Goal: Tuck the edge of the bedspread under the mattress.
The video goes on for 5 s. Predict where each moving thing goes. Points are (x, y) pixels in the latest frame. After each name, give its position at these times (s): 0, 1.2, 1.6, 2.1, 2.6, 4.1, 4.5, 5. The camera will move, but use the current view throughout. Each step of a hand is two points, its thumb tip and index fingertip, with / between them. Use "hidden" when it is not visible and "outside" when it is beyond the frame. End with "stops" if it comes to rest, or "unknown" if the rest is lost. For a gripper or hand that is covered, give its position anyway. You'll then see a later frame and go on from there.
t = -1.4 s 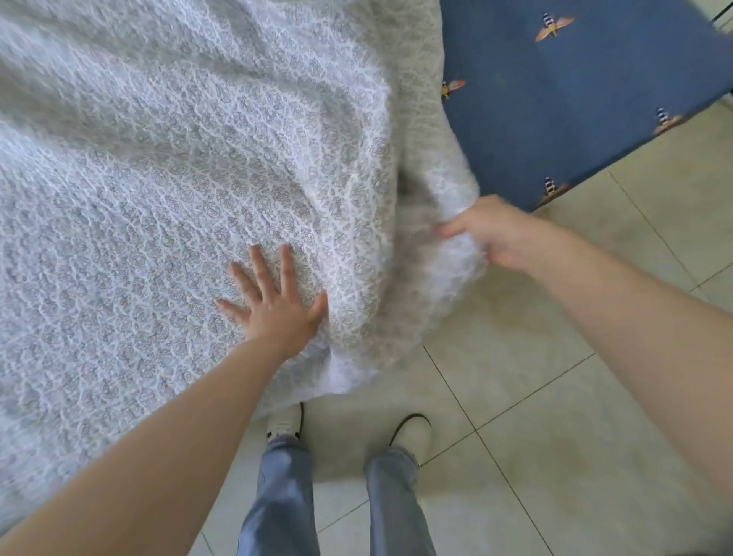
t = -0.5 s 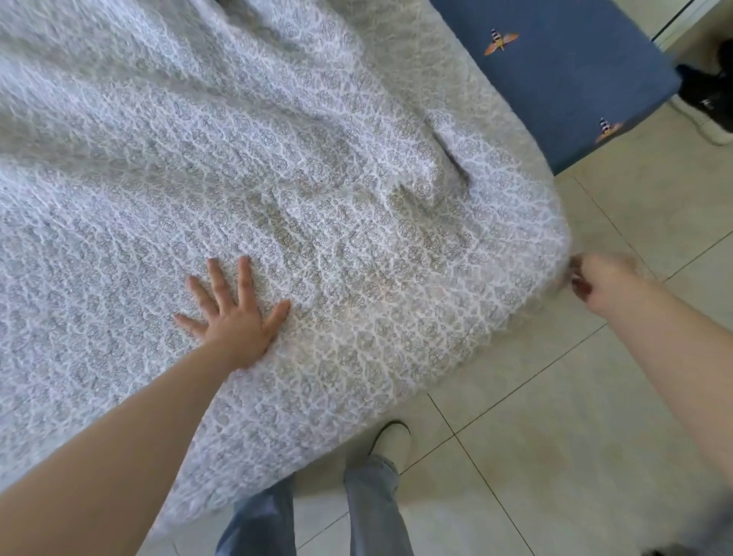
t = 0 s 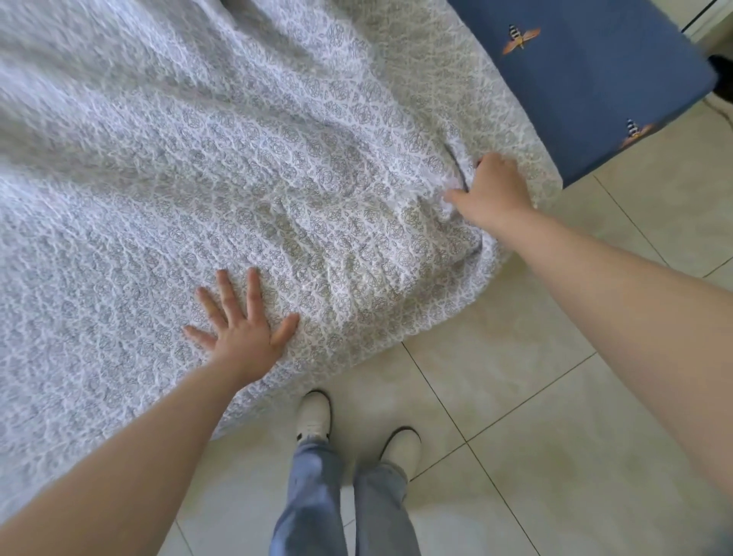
light grey quilted bedspread: (240, 201) (203, 139) (213, 132) (274, 148) (296, 144) (362, 121) (340, 114) (357, 128)
left hand: (300, 313)/(254, 269) (276, 209)/(246, 186) (288, 207)/(242, 180) (389, 212)/(350, 184) (391, 212)/(352, 184) (456, 198)/(414, 165) (468, 205)/(420, 173) (462, 252)/(448, 205)
right hand: (445, 190)/(481, 161) (384, 7)/(409, 4) (383, 43)/(412, 41) (433, 53)/(443, 80) (463, 111)/(446, 130) (523, 171)/(506, 128) (546, 120)/(548, 101) (565, 126)/(564, 127)

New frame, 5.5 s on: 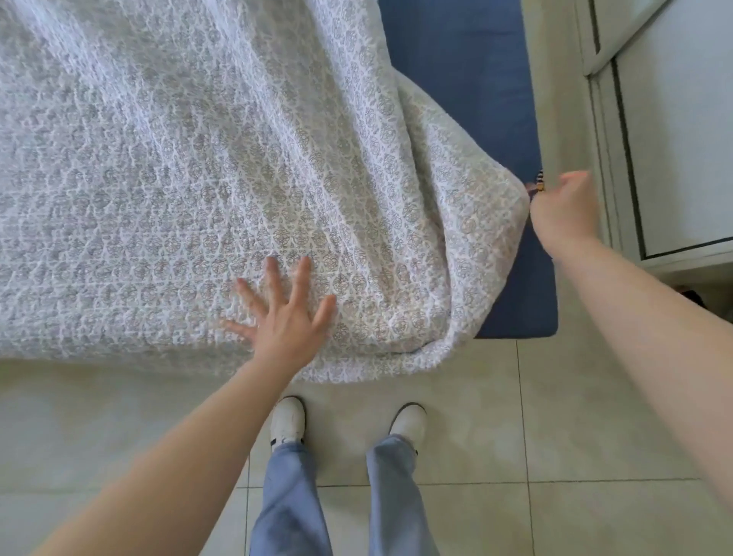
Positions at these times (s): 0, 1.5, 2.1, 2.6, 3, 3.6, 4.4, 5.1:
light grey quilted bedspread: (235, 189) (317, 183) (336, 184) (396, 208) (396, 208) (399, 185) (390, 144) (404, 113)
left hand: (333, 292)/(305, 255) (350, 295)/(310, 257) (340, 299)/(308, 260) (394, 268)/(342, 257) (403, 282)/(361, 261) (395, 264)/(344, 262) (393, 263)/(349, 253) (435, 164)/(392, 161)
right hand: (535, 197)/(538, 190) (552, 243)/(560, 230) (607, 274)/(584, 268) (618, 303)/(600, 305) (604, 317)/(606, 319) (573, 178)/(557, 190) (607, 131)/(606, 163) (583, 98)/(585, 110)

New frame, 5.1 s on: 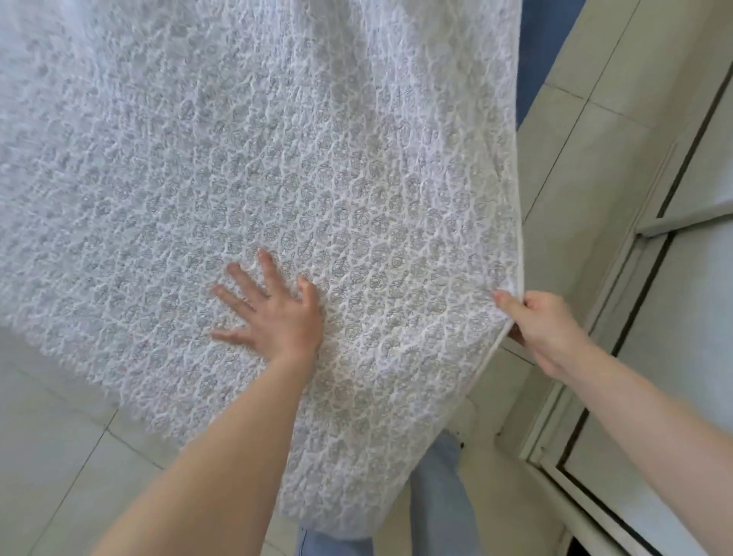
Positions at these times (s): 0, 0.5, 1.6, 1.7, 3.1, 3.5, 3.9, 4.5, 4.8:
light grey quilted bedspread: (269, 218) (307, 202) (329, 51) (320, 60) outside outside outside outside outside
left hand: (298, 277)/(258, 252) (299, 277)/(260, 251) (360, 115)/(309, 100) (360, 117)/(309, 100) (425, 22)/(377, 10) outside outside outside outside
right hand: (493, 293)/(490, 307) (528, 235)/(523, 238) (582, 45)/(579, 90) (556, 90)/(554, 97) outside (675, 36)/(667, 29) outside outside outside

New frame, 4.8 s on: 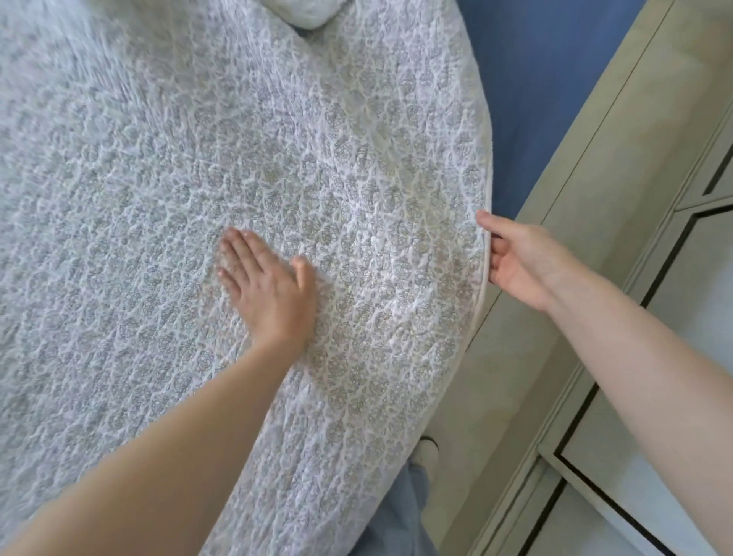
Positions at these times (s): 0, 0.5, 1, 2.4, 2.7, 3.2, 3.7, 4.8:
light grey quilted bedspread: (223, 218) (245, 169) (273, 131) outside outside outside outside outside
left hand: (292, 255)/(236, 232) (326, 193)/(280, 157) (326, 193)/(282, 155) (428, 53)/(366, 46) (442, 42)/(369, 42) (431, 55)/(369, 45) (424, 66)/(368, 47) (515, 1)/outside
right hand: (468, 221)/(458, 224) (502, 205)/(495, 196) (526, 183)/(521, 187) outside outside outside outside outside

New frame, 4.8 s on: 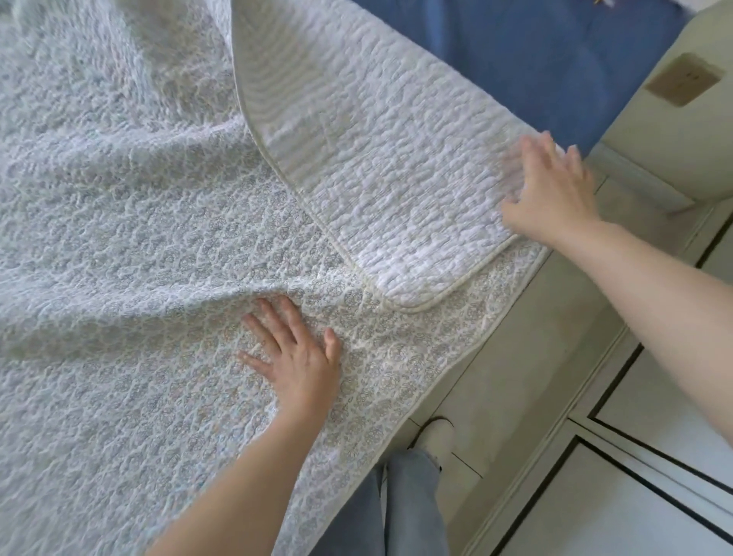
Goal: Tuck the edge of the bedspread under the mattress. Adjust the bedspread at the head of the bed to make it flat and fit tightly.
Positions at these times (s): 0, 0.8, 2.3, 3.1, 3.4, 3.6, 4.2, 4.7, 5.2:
light grey quilted bedspread: (223, 252) (243, 270) (327, 152) (368, 88) (372, 102) (398, 74) (440, 70) (455, 54) (476, 35)
left hand: (324, 326)/(276, 301) (376, 458)/(402, 379) (368, 145)/(357, 146) outside outside outside outside outside outside
right hand: (512, 201)/(527, 143) (496, 308)/(500, 312) (578, 123)/(622, 128) (528, 57)/(558, 69) (606, 97)/(606, 117) (583, 147)/(573, 215) (592, 61)/(571, 83) (675, 71)/(703, 68) outside

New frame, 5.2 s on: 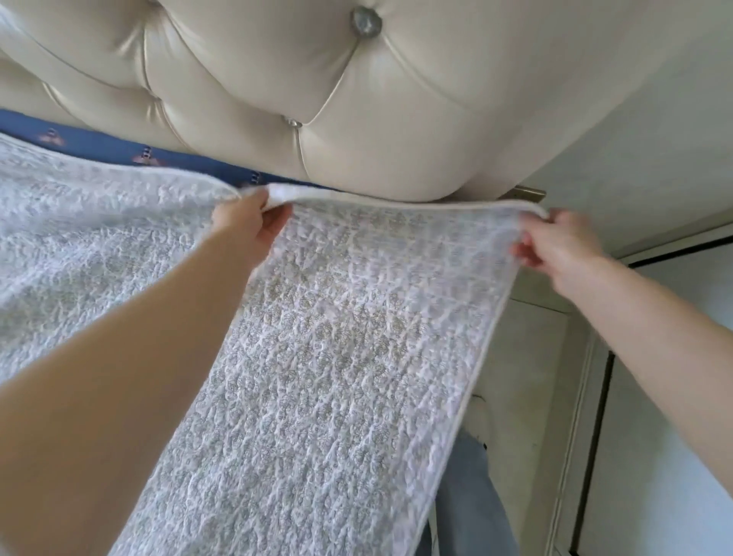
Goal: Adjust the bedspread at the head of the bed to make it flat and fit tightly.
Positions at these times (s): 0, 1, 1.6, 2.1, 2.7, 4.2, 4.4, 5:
light grey quilted bedspread: (258, 332) (315, 314) (310, 324) (313, 324) (250, 264) (316, 321) (322, 318) (338, 315)
left hand: (275, 196)/(274, 195) (324, 193)/(323, 180) (362, 217)/(336, 176) (363, 216)/(343, 178) (358, 218)/(338, 181) (363, 232)/(352, 188) (366, 231)/(364, 189) (376, 229)/(368, 190)
right hand: (521, 218)/(524, 227) (505, 218)/(497, 222) (418, 255)/(440, 206) (408, 255)/(441, 203) (373, 235)/(438, 202) (501, 288)/(518, 274) (460, 219)/(477, 209) (480, 210)/(480, 200)

